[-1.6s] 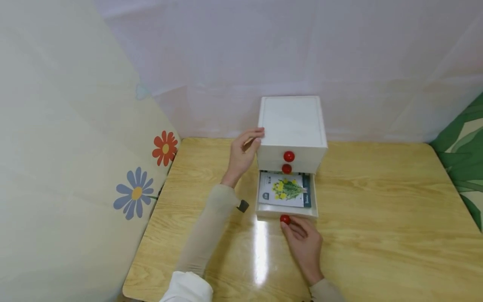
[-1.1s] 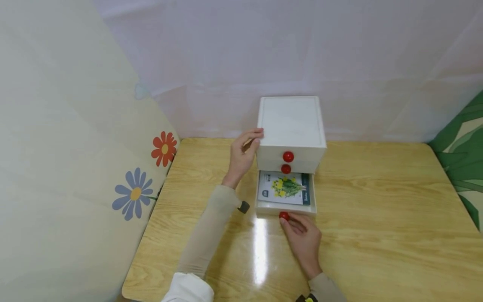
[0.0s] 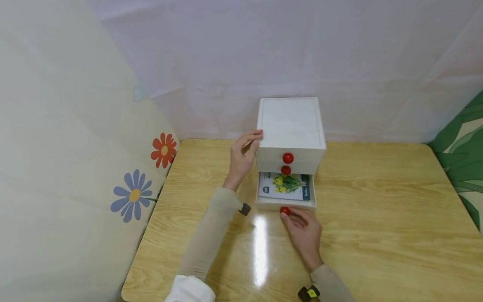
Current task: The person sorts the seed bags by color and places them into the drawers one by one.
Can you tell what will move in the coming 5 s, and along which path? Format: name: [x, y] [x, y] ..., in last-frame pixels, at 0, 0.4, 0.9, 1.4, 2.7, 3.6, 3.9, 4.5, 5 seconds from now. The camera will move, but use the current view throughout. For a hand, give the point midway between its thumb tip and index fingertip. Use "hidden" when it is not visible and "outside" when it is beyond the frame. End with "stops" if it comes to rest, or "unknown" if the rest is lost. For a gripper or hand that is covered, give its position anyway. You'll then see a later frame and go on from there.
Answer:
white plastic drawer with red knob: [286, 200] [286, 198] [286, 197] [286, 197] [286, 198] [286, 194] [286, 192] stops
right hand: [288, 214] [288, 212] [288, 212] [287, 209] [288, 212] [288, 205] [287, 203] [288, 201] [288, 198]

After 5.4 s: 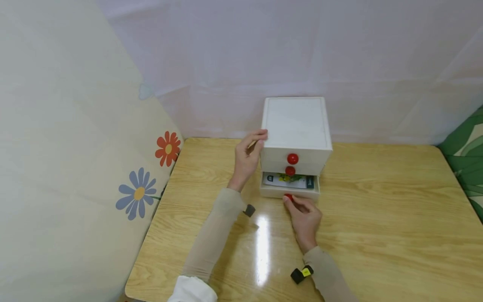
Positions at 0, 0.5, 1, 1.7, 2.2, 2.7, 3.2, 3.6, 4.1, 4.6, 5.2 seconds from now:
white plastic drawer with red knob: [290, 189] [290, 187] [290, 186] [290, 184] [290, 182] [290, 182] [290, 181] stops
right hand: [292, 199] [291, 196] [292, 195] [291, 191] [291, 190] [292, 189] [292, 187] [292, 185] [292, 183] stops

